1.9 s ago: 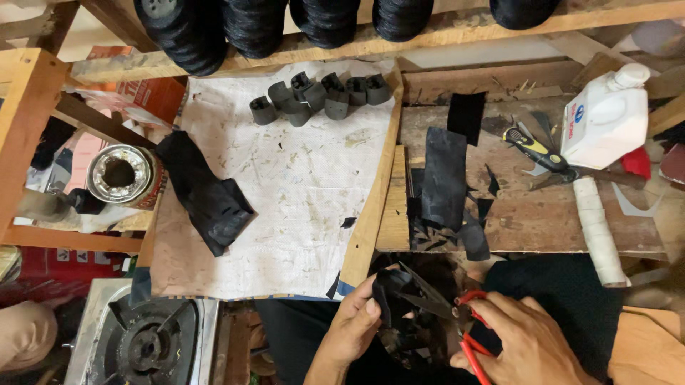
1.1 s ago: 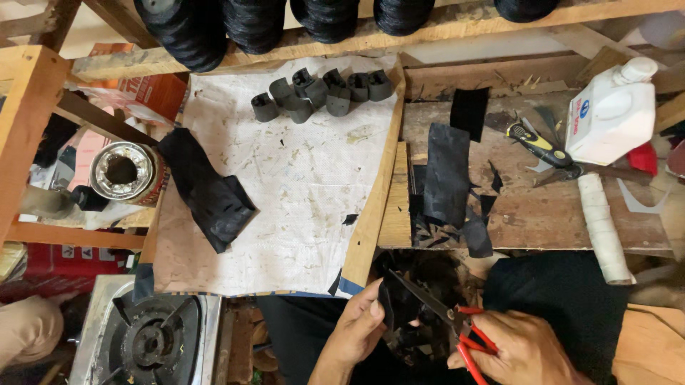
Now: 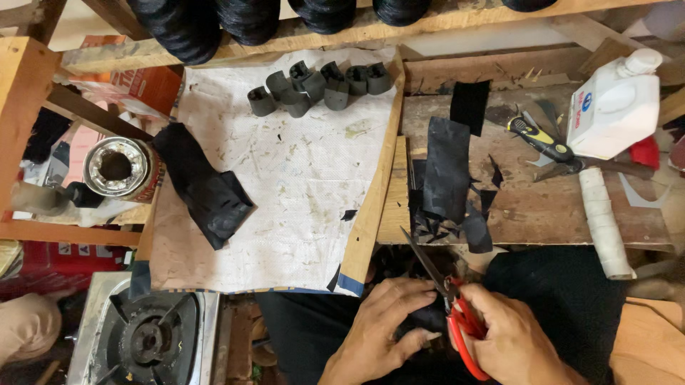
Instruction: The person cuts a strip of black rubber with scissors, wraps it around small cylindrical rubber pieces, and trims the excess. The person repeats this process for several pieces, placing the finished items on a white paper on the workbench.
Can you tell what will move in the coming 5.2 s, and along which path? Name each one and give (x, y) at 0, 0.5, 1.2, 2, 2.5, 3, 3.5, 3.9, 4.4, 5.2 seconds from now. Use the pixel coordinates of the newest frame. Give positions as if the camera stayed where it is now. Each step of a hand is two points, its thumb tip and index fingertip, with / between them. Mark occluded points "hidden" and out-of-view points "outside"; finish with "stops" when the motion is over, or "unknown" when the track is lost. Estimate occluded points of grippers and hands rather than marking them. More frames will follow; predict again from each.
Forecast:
red-handled scissors: (449, 297) (491, 295) (451, 322) (471, 302) (459, 310) (453, 316) stops
small heel piece wrapped in black rubber: (426, 317) (397, 289) (400, 292) (387, 288) (383, 282) (386, 282) (386, 283) (383, 285) (388, 289) (391, 292)
left hand: (432, 339)/(432, 295) (403, 306)/(391, 266) (403, 314)/(394, 271) (368, 291)/(386, 262) (379, 288)/(385, 257) (398, 297)/(383, 257) (394, 299)/(383, 259) (390, 298)/(382, 263) (394, 302)/(391, 268) (383, 299)/(393, 274)
right hand: (449, 327)/(455, 289) (469, 325)/(476, 301) (459, 363)/(460, 312) (469, 332)/(475, 296) (459, 344)/(467, 302) (453, 351)/(464, 312) (458, 359)/(465, 319) (452, 358)/(462, 313) (457, 352)/(462, 310) (452, 361)/(460, 315)

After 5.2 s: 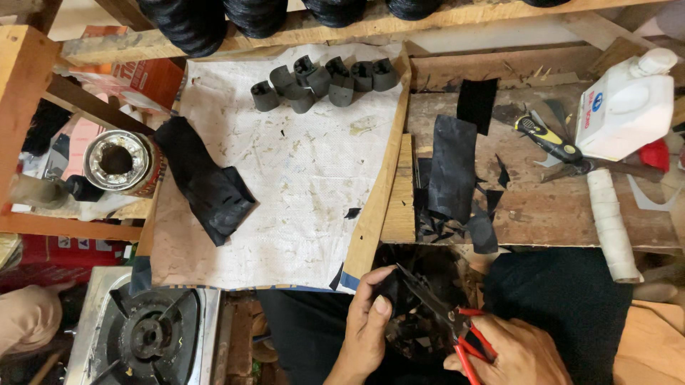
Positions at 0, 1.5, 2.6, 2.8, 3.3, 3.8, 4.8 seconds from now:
small heel piece wrapped in black rubber: (393, 291) (389, 292) (384, 299) (386, 301) (388, 302) (388, 304) (395, 311)
left hand: (385, 298)/(395, 273) (375, 296)/(391, 272) (353, 280)/(391, 277) (358, 282)/(394, 281) (385, 294)/(396, 284) (385, 296)/(395, 287) (399, 309)/(405, 299)
right hand: (452, 361)/(461, 315) (460, 367)/(465, 325) (462, 370)/(462, 319) (459, 369)/(461, 322) (469, 366)/(475, 320) (482, 359)/(486, 318) (472, 366)/(474, 319)

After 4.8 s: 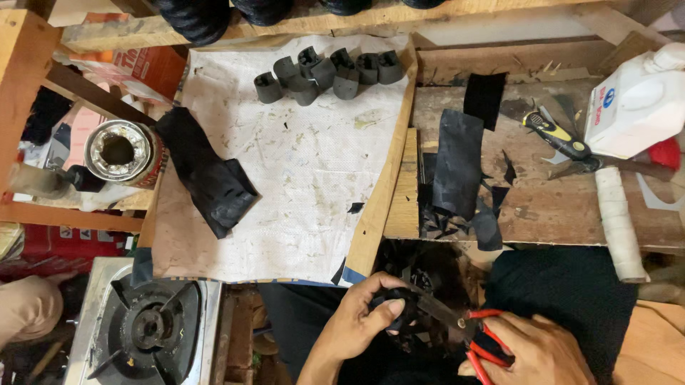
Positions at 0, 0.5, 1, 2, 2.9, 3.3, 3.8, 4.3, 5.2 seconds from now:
red-handled scissors: (463, 324) (474, 326) (465, 336) (455, 318) (466, 332) (460, 333) (463, 331) (471, 349) (466, 349)
small heel piece wrapped in black rubber: (396, 307) (395, 306) (385, 284) (406, 308) (395, 320) (398, 325) (398, 327) (388, 293) (403, 299)
left hand: (401, 305)/(406, 295) (393, 301)/(402, 289) (377, 282)/(388, 266) (405, 302)/(418, 293) (383, 299)/(404, 304) (383, 301)/(411, 311) (383, 302)/(413, 315) (385, 294)/(397, 279) (397, 295)/(408, 275)
right hand: (472, 363)/(475, 316) (488, 367)/(475, 344) (471, 377)/(472, 328) (458, 362)/(466, 308) (479, 378)/(477, 335) (472, 378)/(470, 323) (471, 375)/(476, 334) (483, 380)/(473, 366) outside/(466, 362)

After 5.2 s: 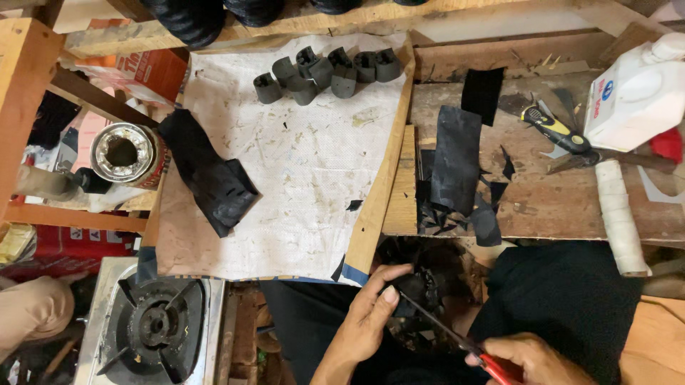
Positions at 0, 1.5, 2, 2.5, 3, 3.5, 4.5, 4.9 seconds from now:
red-handled scissors: (469, 345) (471, 325) (472, 321) (465, 315) (488, 311) (535, 196) (514, 174) (514, 174)
small heel piece wrapped in black rubber: (404, 295) (406, 293) (404, 290) (404, 295) (407, 297) (402, 302) (430, 319) (432, 312)
left hand: (397, 291)/(408, 272) (401, 292)/(410, 269) (397, 287)/(404, 264) (406, 295)/(411, 270) (404, 295)/(411, 271) (391, 300)/(409, 287) (415, 295)/(429, 260) (413, 282)/(436, 256)
right hand: (484, 384)/(469, 358) (481, 372)/(476, 320) (477, 365)/(479, 311) (470, 363)/(471, 307) (484, 347)/(493, 307) (534, 227)/(566, 214) (431, 313)/(415, 301) (447, 302)/(428, 288)

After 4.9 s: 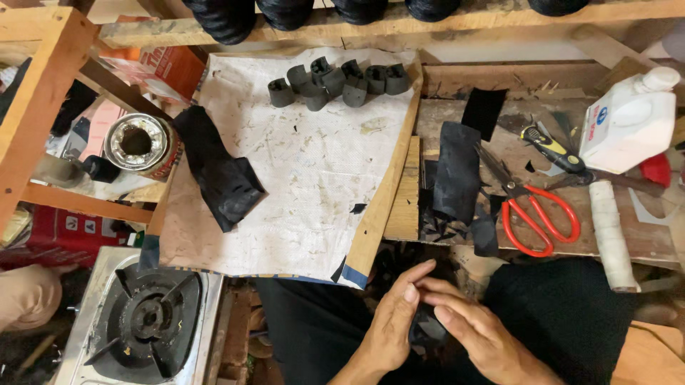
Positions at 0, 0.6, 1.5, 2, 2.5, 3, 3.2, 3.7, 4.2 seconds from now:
small heel piece wrapped in black rubber: (427, 321) (423, 307) (425, 316) (425, 335) (432, 326) (436, 332) (448, 335) hidden hidden
left hand: (411, 287)/(433, 265) (395, 281)/(418, 263) (390, 284)/(421, 271) (412, 312)/(432, 300) (441, 363)/(430, 311) (444, 367)/(434, 316) (452, 365)/(445, 313) (376, 163)/(361, 141) (372, 167)/(359, 145)
right hand: (442, 312)/(424, 298) (445, 298)/(415, 284) (453, 327)/(419, 285) (416, 361)/(422, 309) (460, 312)/(431, 303) (448, 315)/(432, 308) (462, 317)/(448, 307) (621, 351)/(639, 352) (620, 370)/(634, 372)

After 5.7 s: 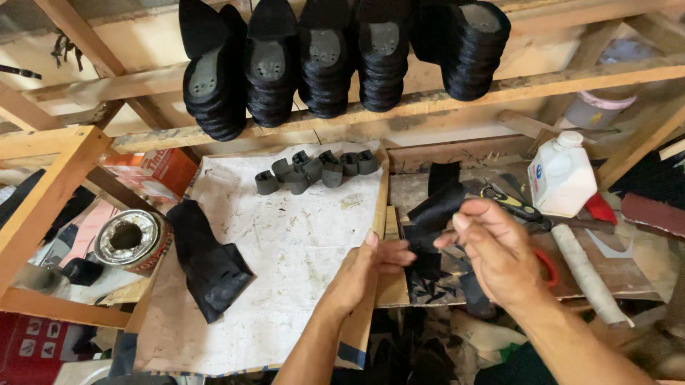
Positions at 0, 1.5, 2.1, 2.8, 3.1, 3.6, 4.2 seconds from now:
red-handled scissors: (541, 265) (484, 240) (483, 311) (480, 332) (476, 332) (477, 338) (470, 334)
rectangular black rubber strip: (433, 214) (394, 272) (394, 281) (404, 310) (408, 314) (409, 316) (417, 326)
left hand: (371, 232)/(399, 240) (386, 274)/(373, 227) (391, 280)/(386, 248) (402, 299)/(392, 255) (409, 305)/(397, 258) (408, 309)/(399, 263) (419, 319)/(408, 266)
right hand: (460, 227)/(453, 218) (504, 264)/(506, 256) (503, 336)/(495, 333) (544, 366)/(502, 353) (514, 367)/(498, 354) (497, 373)/(498, 371) (497, 367)/(481, 345)

